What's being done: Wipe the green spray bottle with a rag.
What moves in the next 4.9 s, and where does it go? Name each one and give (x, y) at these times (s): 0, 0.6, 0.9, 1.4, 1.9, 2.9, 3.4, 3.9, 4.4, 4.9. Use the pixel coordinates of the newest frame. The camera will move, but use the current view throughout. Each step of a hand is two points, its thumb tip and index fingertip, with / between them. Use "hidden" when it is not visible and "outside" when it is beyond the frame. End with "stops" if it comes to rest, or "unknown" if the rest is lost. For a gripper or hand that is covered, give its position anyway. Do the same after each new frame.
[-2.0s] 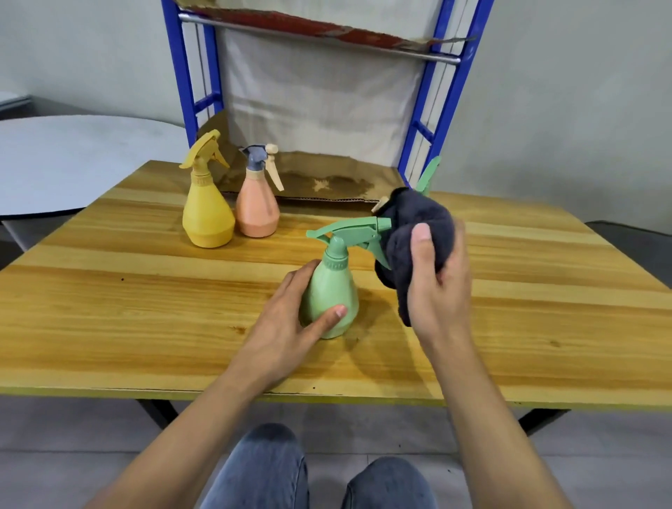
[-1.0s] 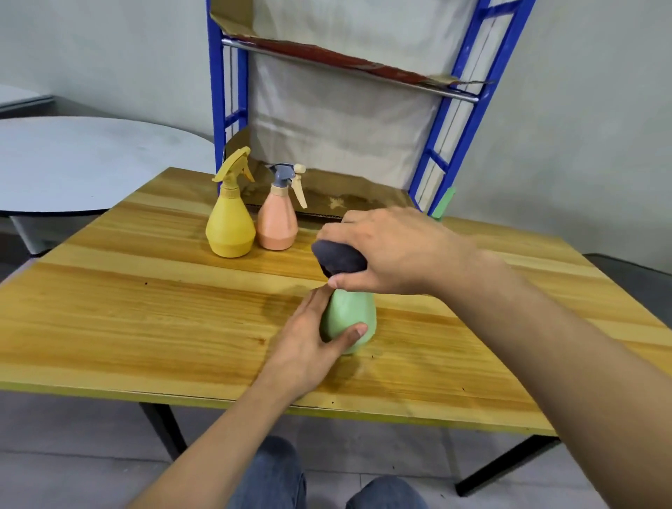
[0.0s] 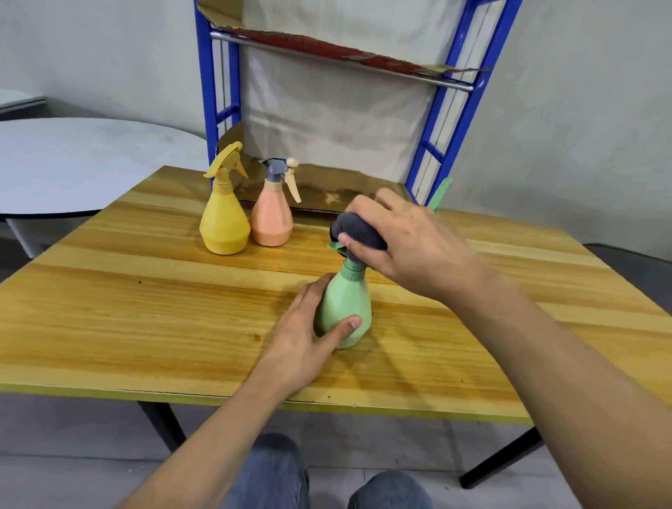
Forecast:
green spray bottle: (348, 298) (348, 301) (348, 300) (350, 299) (350, 295) (364, 297) stops
dark gray rag: (358, 233) (402, 239) (403, 276) (403, 283) (402, 310) (410, 313) (390, 300) (387, 308) (388, 308) (387, 301)
left hand: (357, 318)/(333, 270) (359, 320)/(337, 274) (363, 321)/(335, 273) (362, 320)/(338, 271) (360, 306)/(340, 269) (374, 305)/(355, 256) (366, 289)/(360, 266) (365, 286)/(353, 255) stops
right hand: (342, 235)/(352, 219) (392, 229)/(405, 216) (384, 264)/(394, 249) (399, 284)/(412, 276) (399, 311)/(414, 291) (400, 319)/(421, 289) (382, 312)/(395, 278) (388, 331)/(387, 304) (391, 318)/(386, 292) (393, 312)/(389, 285)

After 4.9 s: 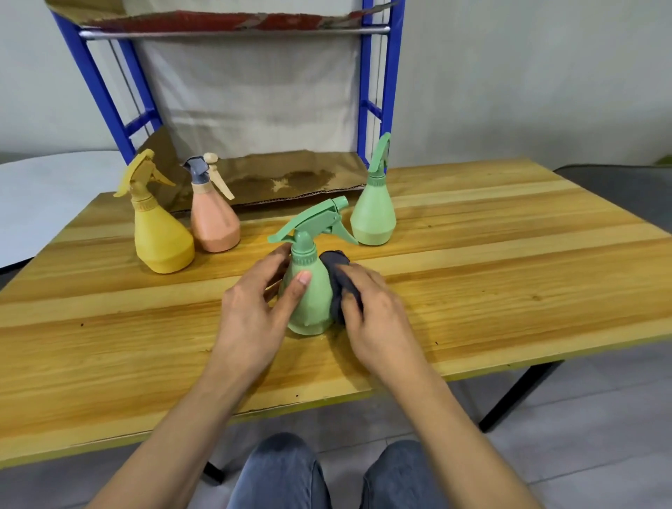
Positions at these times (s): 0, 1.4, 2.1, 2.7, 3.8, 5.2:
green spray bottle: (308, 284) (285, 284) (294, 283) (294, 281) (282, 272) (291, 280)
dark gray rag: (339, 281) (304, 263) (328, 286) stops
left hand: (307, 274)/(294, 242) (280, 274)/(277, 243) (287, 272)/(275, 238) (286, 271)/(273, 238) (287, 261)/(262, 246) (293, 291)/(280, 247)
right hand: (347, 291)/(338, 263) (309, 274)/(307, 245) (333, 294)/(322, 270) (335, 290)/(323, 264) (332, 301)/(330, 265) (329, 297)/(327, 268)

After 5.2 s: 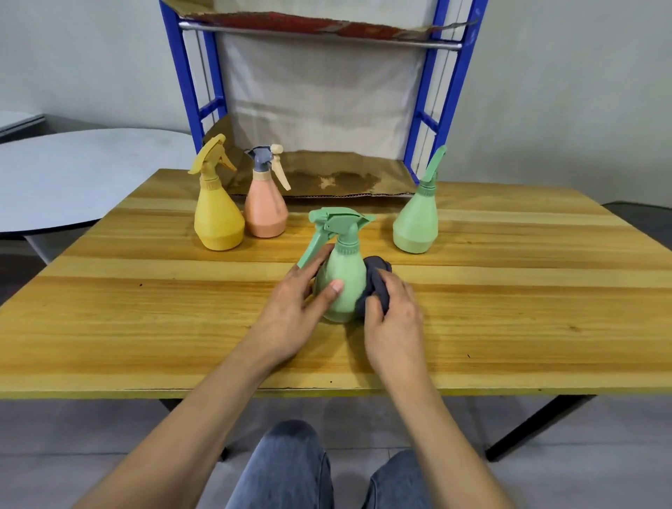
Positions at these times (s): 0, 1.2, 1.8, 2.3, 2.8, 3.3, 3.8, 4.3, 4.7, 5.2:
green spray bottle: (343, 273) (337, 267) (329, 273) (340, 278) (342, 278) (338, 279) (341, 275) (333, 275) (336, 274) (339, 269)
dark gray rag: (375, 284) (374, 286) (383, 283) (366, 280) (372, 286) (367, 271) (380, 273) (367, 271) (371, 272) (384, 282)
left hand: (344, 283)/(337, 240) (352, 274)/(317, 246) (330, 271)/(316, 252) (347, 277)/(333, 266) (347, 277)/(331, 263) (345, 277)/(330, 265) (347, 273)/(327, 251) (334, 309)/(327, 248) (342, 306)/(321, 248) (340, 285)/(318, 262)
right hand: (372, 295)/(374, 267) (374, 303)/(373, 273) (384, 295)/(390, 266) (369, 293)/(366, 263) (373, 291)/(368, 265) (365, 280)/(362, 252) (373, 289)/(386, 260) (374, 301)/(368, 256) (369, 311)/(371, 271) (377, 318)/(384, 284)

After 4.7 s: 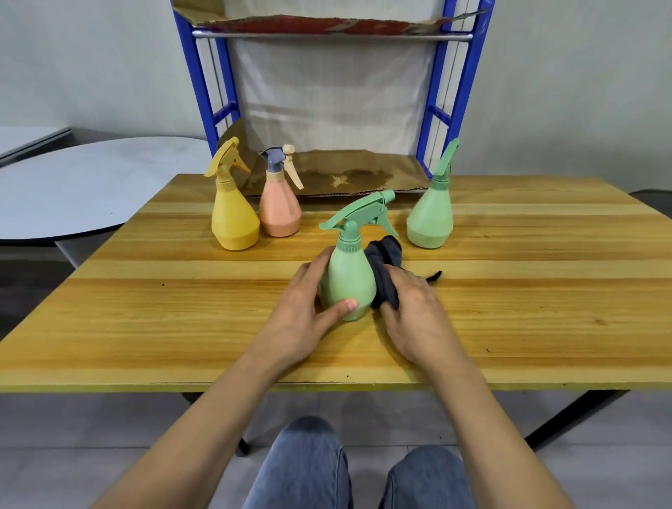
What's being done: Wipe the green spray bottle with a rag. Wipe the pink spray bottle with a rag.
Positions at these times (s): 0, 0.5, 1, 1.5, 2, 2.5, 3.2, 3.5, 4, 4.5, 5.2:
green spray bottle: (349, 270) (354, 269) (356, 264) (363, 258) (377, 269) (384, 269) (382, 254) (381, 246) (397, 198) (368, 189) (368, 189)
dark gray rag: (384, 268) (398, 277) (396, 267) (404, 278) (405, 267) (407, 273) (427, 283) (429, 284) (430, 272) (428, 270) (403, 269)
left hand: (355, 301)/(333, 244) (353, 280)/(331, 258) (366, 287)/(354, 237) (373, 268)/(346, 238) (375, 285)/(360, 240) (368, 279)/(348, 248) (382, 272)/(352, 228) (374, 280)/(351, 226) (387, 234)/(361, 194) (359, 230)/(340, 201) (283, 199)/(258, 173)
right hand: (383, 307)/(385, 266) (391, 314)/(398, 279) (396, 304)/(399, 266) (396, 317)/(404, 281) (407, 304)/(403, 265) (405, 308)/(407, 272) (430, 317)/(432, 277) (413, 289)/(430, 248) (413, 287)/(423, 259) (410, 286)/(422, 259) (385, 286)/(398, 261)

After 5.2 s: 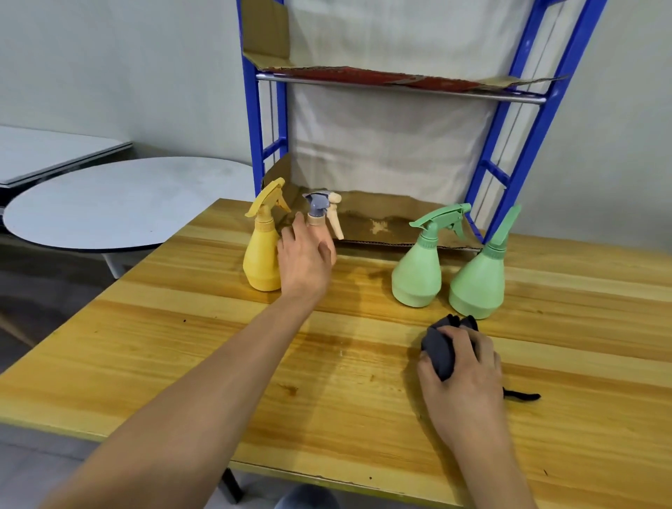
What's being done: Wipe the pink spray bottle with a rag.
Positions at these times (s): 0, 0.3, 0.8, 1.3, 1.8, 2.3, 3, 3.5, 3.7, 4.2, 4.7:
dark gray rag: (445, 343) (446, 345) (446, 352) (464, 333) (445, 330) (479, 346) (490, 285) (352, 299) (361, 295) (408, 271) (434, 270)
pink spray bottle: (320, 237) (328, 254) (351, 307) (381, 356) stops
left hand: (321, 245)/(299, 215) (338, 250)/(316, 232) (362, 308)/(345, 282) (391, 362)/(372, 327) (391, 364)/(373, 331) (388, 363)/(371, 327) (390, 364)/(370, 324) (393, 378)/(368, 331) (396, 375)/(370, 329) (394, 378)/(364, 326) (395, 381)/(368, 330)
right hand: (422, 361)/(439, 333) (420, 363)/(437, 335) (434, 376)/(439, 344) (458, 324)/(475, 287) (422, 320)/(426, 296) (460, 334)/(470, 311) (444, 284)/(465, 236) (344, 313)/(352, 277) (341, 312)/(356, 280) (371, 284)/(385, 251) (413, 255)/(422, 242)

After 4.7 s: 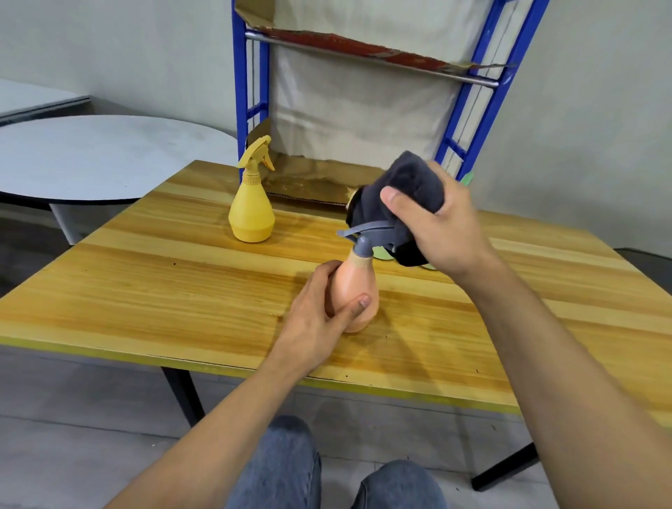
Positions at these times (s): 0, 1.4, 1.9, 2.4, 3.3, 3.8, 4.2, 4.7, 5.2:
dark gray rag: (402, 204) (429, 307) (418, 298) (389, 289) (391, 288) (393, 301) (407, 298) (394, 266) (393, 278)
pink spray bottle: (355, 284) (357, 282) (362, 280) (360, 281) (360, 279) (363, 283) (363, 273) (363, 279) (365, 279)
left hand: (367, 300)/(346, 265) (373, 296)/(344, 263) (358, 264)/(361, 242) (361, 265)/(363, 240) (365, 265)/(358, 238) (363, 269)/(359, 246) (377, 259)/(355, 235) (367, 264)/(367, 243) (369, 264)/(366, 241)
right hand: (387, 191)/(394, 182) (413, 310)/(438, 287) (404, 294)/(423, 268) (384, 298)/(382, 269) (387, 293)/(382, 270) (390, 308)/(389, 279) (407, 305)/(413, 279) (390, 271)/(391, 245) (388, 283)/(392, 256)

